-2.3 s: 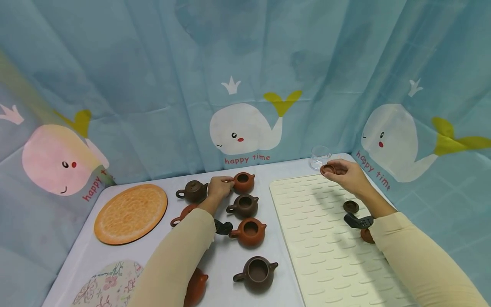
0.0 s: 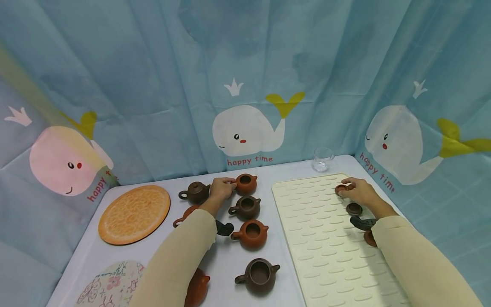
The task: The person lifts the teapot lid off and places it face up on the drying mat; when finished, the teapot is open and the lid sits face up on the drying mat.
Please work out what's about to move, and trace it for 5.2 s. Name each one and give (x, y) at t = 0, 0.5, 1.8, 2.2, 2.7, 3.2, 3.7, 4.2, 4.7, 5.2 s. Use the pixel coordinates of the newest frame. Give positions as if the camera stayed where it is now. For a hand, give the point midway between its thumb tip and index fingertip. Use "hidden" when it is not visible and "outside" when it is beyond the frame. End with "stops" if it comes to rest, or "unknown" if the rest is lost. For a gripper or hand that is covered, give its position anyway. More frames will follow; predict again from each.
left hand: (231, 183) (228, 182) (219, 175) (210, 178) (197, 189) (183, 208) (160, 234) (150, 258) (152, 276) (159, 283)
right hand: (338, 188) (341, 182) (339, 175) (340, 178) (338, 186) (336, 194) (330, 210) (322, 226) (309, 238) (297, 246)

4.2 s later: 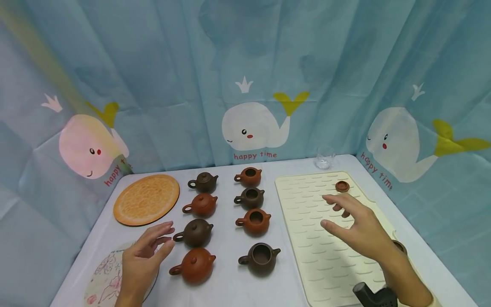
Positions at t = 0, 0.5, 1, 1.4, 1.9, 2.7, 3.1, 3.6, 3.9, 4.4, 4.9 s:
left hand: (165, 233) (166, 249) (171, 258) (175, 260) (176, 266) stops
right hand: (320, 211) (307, 220) (296, 226) (285, 229) (271, 233) (254, 234) (239, 240) (225, 244) (217, 245) (202, 251) (190, 259)

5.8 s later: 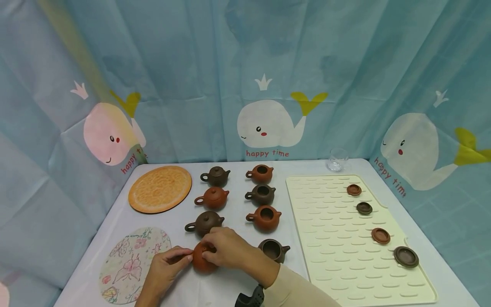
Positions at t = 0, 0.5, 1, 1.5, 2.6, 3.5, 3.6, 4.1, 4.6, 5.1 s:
large red clay teapot lid: (205, 250) (204, 250) (205, 246) (208, 243) (222, 236) (241, 244) (247, 244) (273, 241) (295, 244) (313, 246)
right hand: (195, 253) (196, 253) (202, 248) (208, 240) (216, 244) (232, 246) (237, 246) (264, 242) (288, 245) (307, 245)

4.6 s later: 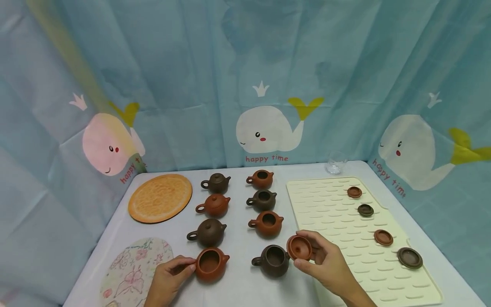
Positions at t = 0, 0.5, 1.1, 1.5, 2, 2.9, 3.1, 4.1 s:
large red clay teapot lid: (299, 248) (317, 250) (346, 252) (364, 256) (375, 264) (366, 262) stops
right hand: (292, 250) (311, 249) (341, 251) (357, 252) (367, 261) (358, 259) (357, 259) (365, 259)

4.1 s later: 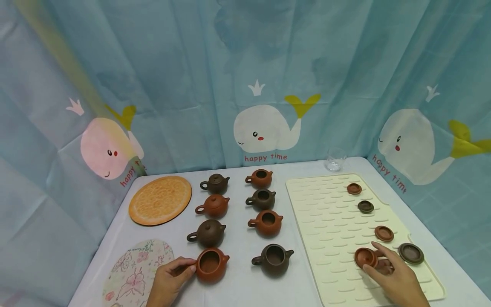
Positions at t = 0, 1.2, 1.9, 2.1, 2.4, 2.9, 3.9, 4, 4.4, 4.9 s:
left hand: (190, 266) (183, 251) (181, 239) (180, 236) (179, 232) (182, 231) (187, 233) stops
right hand: (365, 256) (369, 231) (353, 220) (347, 216) (332, 208) (302, 205) (258, 207) (254, 206) (240, 204) (221, 207)

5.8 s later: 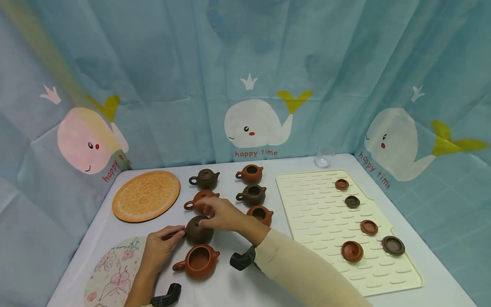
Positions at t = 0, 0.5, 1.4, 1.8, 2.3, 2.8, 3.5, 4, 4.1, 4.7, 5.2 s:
dark brown clay teapot lid: (197, 224) (197, 224) (198, 224) (196, 222) (196, 218) (203, 215) (212, 214) (218, 214) (221, 212) (242, 208) (249, 214)
right hand: (191, 216) (185, 222) (188, 223) (190, 219) (193, 217) (201, 205) (208, 208) (216, 215) (216, 216) (232, 210) (241, 215)

